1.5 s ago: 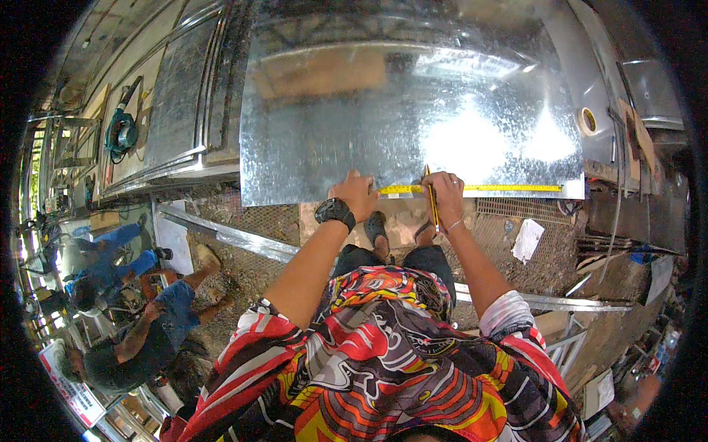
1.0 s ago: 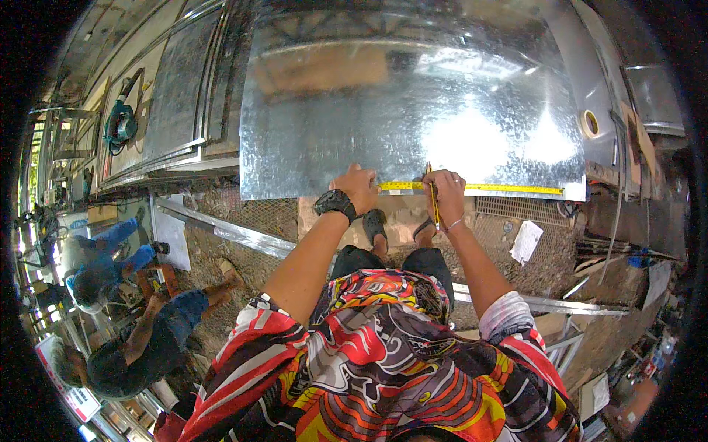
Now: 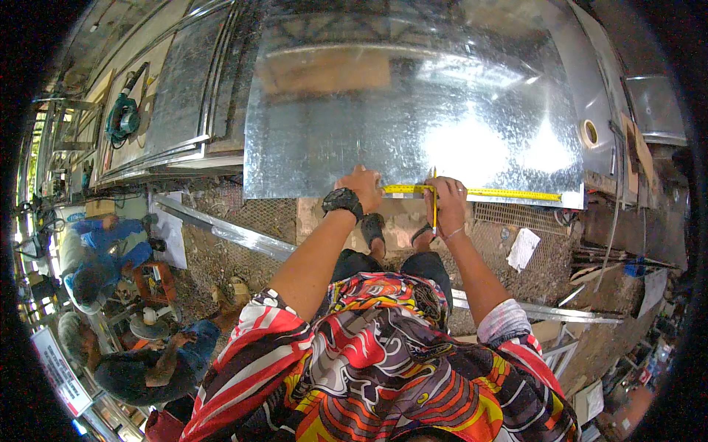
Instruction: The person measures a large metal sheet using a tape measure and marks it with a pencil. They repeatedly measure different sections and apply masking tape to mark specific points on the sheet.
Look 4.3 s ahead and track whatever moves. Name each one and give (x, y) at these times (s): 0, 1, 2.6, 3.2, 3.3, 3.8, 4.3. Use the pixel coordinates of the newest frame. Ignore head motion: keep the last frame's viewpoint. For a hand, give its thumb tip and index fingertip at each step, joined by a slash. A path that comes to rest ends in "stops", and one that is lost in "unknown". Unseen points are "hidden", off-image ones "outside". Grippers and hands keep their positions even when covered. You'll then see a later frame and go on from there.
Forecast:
yellow and black tape measure: (382, 189) (382, 189) (393, 184) (397, 199) (418, 188) (478, 167) (536, 147)
yellow pencil: (434, 202) (429, 207) (440, 200) (536, 249) (548, 240) (603, 176) (606, 173)
blue and silver pen-like tool: (613, 161) (613, 161) (613, 161) (613, 161) (613, 161) (613, 161) (607, 144)
left hand: (379, 192)/(376, 180) (380, 192)/(375, 178) (383, 186)/(381, 171) (425, 170)/(402, 161) (443, 156)/(417, 149) (508, 137)/(500, 117) (562, 142)/(547, 127)
right hand: (429, 191)/(430, 182) (408, 200)/(415, 201) (418, 192)/(425, 193) (544, 225)/(533, 219) (558, 219)/(549, 213) (602, 170)/(608, 170) (606, 155)/(600, 154)

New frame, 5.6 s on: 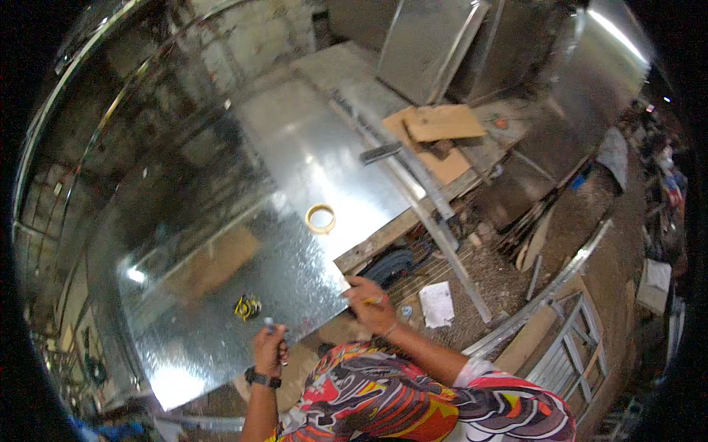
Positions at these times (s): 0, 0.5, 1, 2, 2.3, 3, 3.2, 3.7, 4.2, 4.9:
yellow pencil: (372, 303) (413, 178) hidden hidden hidden (228, 369) (226, 379) (224, 395) (233, 392) (234, 391)
blue and silver pen-like tool: (274, 337) (335, 362) (352, 387) (276, 385) (211, 362) (200, 401) (198, 408) (183, 394) (173, 383) (173, 383)
steel try square with black handle: (396, 154) (396, 154) hidden hidden hidden (207, 341) (202, 363) (182, 378) (193, 369) (193, 370)
left hand: (280, 326)/(283, 332) (342, 359)/(335, 366) (359, 382)/(357, 386) (286, 373)/(283, 369) (220, 358)/(219, 343) (228, 403)/(230, 390) (221, 414)/(224, 401) (208, 415)/(198, 390) (216, 401)/(208, 375) (214, 400)/(208, 376)
right hand: (349, 298)/(344, 293) (408, 184)/(415, 180) (358, 164)/(362, 146) (200, 318)/(191, 290) (196, 312)/(190, 281) (225, 394)/(228, 357) (215, 371)/(223, 373) (215, 401)/(221, 404) (221, 394)/(226, 395) (225, 391)/(228, 390)

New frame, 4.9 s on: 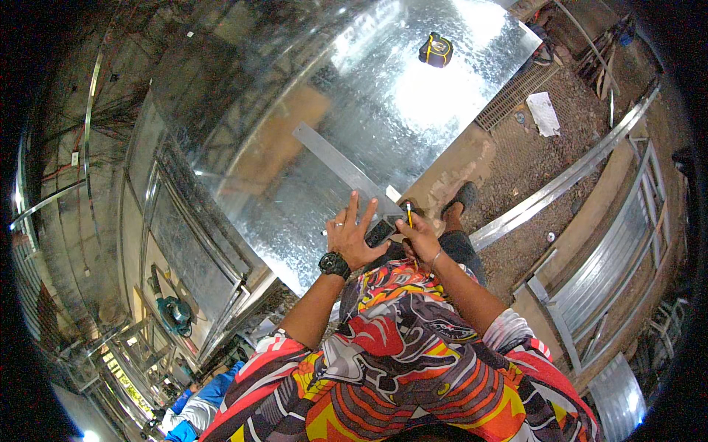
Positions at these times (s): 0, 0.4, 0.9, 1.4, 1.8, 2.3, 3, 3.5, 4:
yellow pencil: (409, 217) (410, 216) (424, 211) (427, 222) (421, 223) (415, 224) (437, 230) (454, 229) (450, 229)
right hand: (398, 222)/(398, 221) (398, 221)/(398, 219) (415, 212)/(412, 216) (422, 223)/(421, 214) (418, 225)/(416, 213) (408, 225)/(403, 209) (430, 227)/(431, 217) (448, 228)/(448, 219) (442, 228)/(443, 219)

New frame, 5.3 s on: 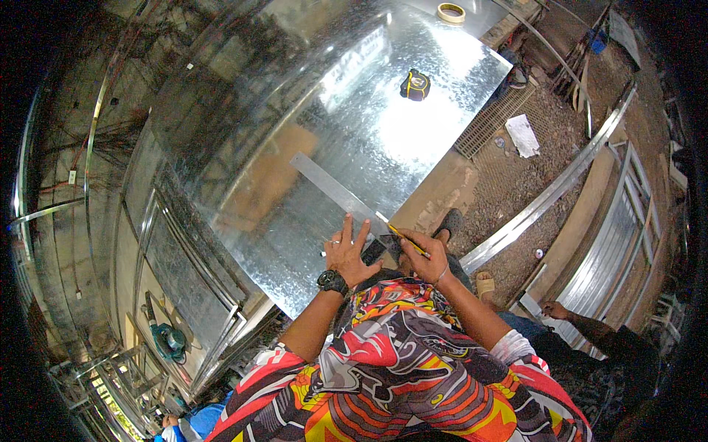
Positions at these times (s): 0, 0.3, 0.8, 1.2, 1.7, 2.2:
yellow pencil: (409, 242) (409, 243) (398, 233) (435, 246) (388, 187) (431, 183)
blue and silver pen-like tool: (323, 254) (323, 254) (323, 254) (323, 254) (364, 263) (345, 216)
steel try square with black handle: (354, 208) (354, 207) (353, 207) (355, 210) (353, 216) (333, 178)
left hand: (376, 265)/(367, 221) (376, 264)/(367, 221) (377, 263)/(367, 221) (379, 263)/(367, 228) (375, 271)/(362, 251) (349, 230)/(335, 208)
right hand: (406, 243)/(404, 233) (405, 245)/(403, 233) (397, 238)/(392, 226) (426, 245)/(424, 235) (382, 212)/(385, 185) (424, 202)/(429, 180)

